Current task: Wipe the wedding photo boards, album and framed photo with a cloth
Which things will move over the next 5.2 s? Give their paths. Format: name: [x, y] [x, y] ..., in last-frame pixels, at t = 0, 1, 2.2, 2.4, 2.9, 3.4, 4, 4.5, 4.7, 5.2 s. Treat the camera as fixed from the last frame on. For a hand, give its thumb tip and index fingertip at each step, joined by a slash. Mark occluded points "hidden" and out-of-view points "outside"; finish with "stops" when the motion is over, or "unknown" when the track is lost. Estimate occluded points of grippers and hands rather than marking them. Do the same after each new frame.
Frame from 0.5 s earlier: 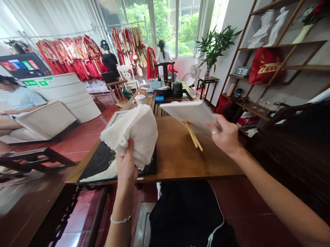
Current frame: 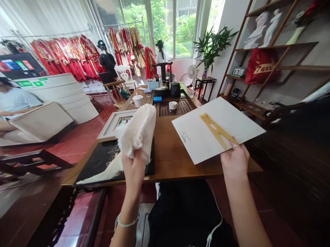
white cloth: [149, 138] [174, 145] [172, 144] [172, 144] [172, 140] [173, 141] [173, 140] [175, 148] [176, 148] [174, 157]
white photo board with yellow stand: [217, 129] [204, 144] [196, 145] [194, 144] [192, 144] stops
right hand: [228, 138]/[232, 133] [209, 152]/[213, 146] [215, 156]/[210, 158] [214, 155]/[211, 159] [211, 159]/[211, 137] [207, 139]/[204, 135] [200, 132]/[198, 131] stops

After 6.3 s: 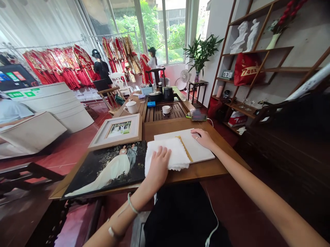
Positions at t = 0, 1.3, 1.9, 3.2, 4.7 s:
white cloth: [167, 154] [182, 163] [178, 136] [184, 135] [193, 165]
white photo board with yellow stand: [183, 147] [182, 149] [182, 150] [182, 154] [180, 146]
left hand: [159, 166]/[170, 150] [175, 179]/[188, 157] [176, 144]/[181, 133] [183, 142]/[189, 134] [190, 177]/[197, 161]
right hand: [193, 136]/[190, 134] [194, 137]/[189, 135] [195, 138]/[189, 136] [195, 140]/[193, 141] [193, 135]/[189, 132]

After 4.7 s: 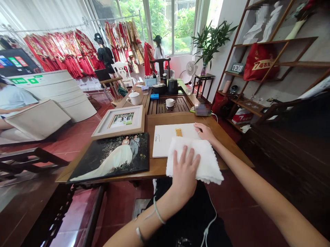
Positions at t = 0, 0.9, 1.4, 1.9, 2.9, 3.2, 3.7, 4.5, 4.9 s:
white cloth: [194, 159] [165, 129] [169, 152] [165, 126] [169, 150] [165, 129] [182, 129] [183, 132] [184, 125]
left hand: [191, 170]/[199, 155] [161, 138]/[171, 127] [160, 171]/[175, 149] [163, 134]/[170, 124] [161, 165]/[175, 146] [163, 138]/[169, 127] [178, 139]/[187, 129] [180, 142]/[187, 131] [181, 133]/[189, 125]

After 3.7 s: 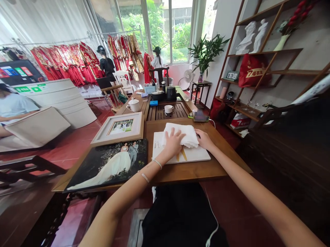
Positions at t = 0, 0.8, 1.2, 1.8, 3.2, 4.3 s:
white cloth: [180, 135] [181, 138] [183, 131] [198, 167] [184, 157] [164, 134]
left hand: [177, 145]/[185, 135] [178, 148]/[185, 137] [180, 139]/[187, 131] [191, 182]/[205, 166] [177, 173]/[191, 156] [161, 142]/[169, 134]

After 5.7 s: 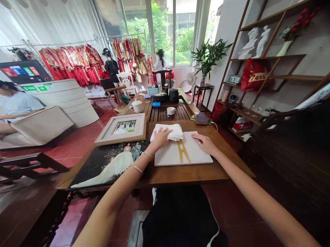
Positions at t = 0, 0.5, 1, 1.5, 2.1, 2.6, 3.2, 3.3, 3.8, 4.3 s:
white cloth: [167, 132] [169, 160] [172, 152] [178, 134] [184, 152] [182, 145] [183, 138] [185, 141] [198, 162] [181, 137]
left hand: [164, 140]/[173, 131] [161, 175]/[175, 156] [168, 166]/[177, 148] [176, 143]/[182, 133] [178, 164]/[189, 150] [180, 155]/[186, 143] [184, 145]/[185, 138] [185, 149]/[187, 141] [198, 175]/[199, 158] [181, 146]/[186, 139]

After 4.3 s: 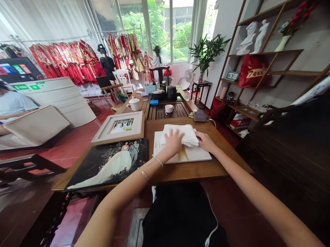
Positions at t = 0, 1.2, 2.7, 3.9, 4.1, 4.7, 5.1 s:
white cloth: [180, 135] [169, 160] [171, 155] [181, 157] [179, 144] [179, 136] [198, 162]
left hand: [180, 144]/[185, 136] [164, 175]/[175, 156] [166, 173]/[175, 150] [182, 171]/[186, 153] [180, 154]/[184, 140] [185, 143]/[183, 135] [202, 172]/[202, 155]

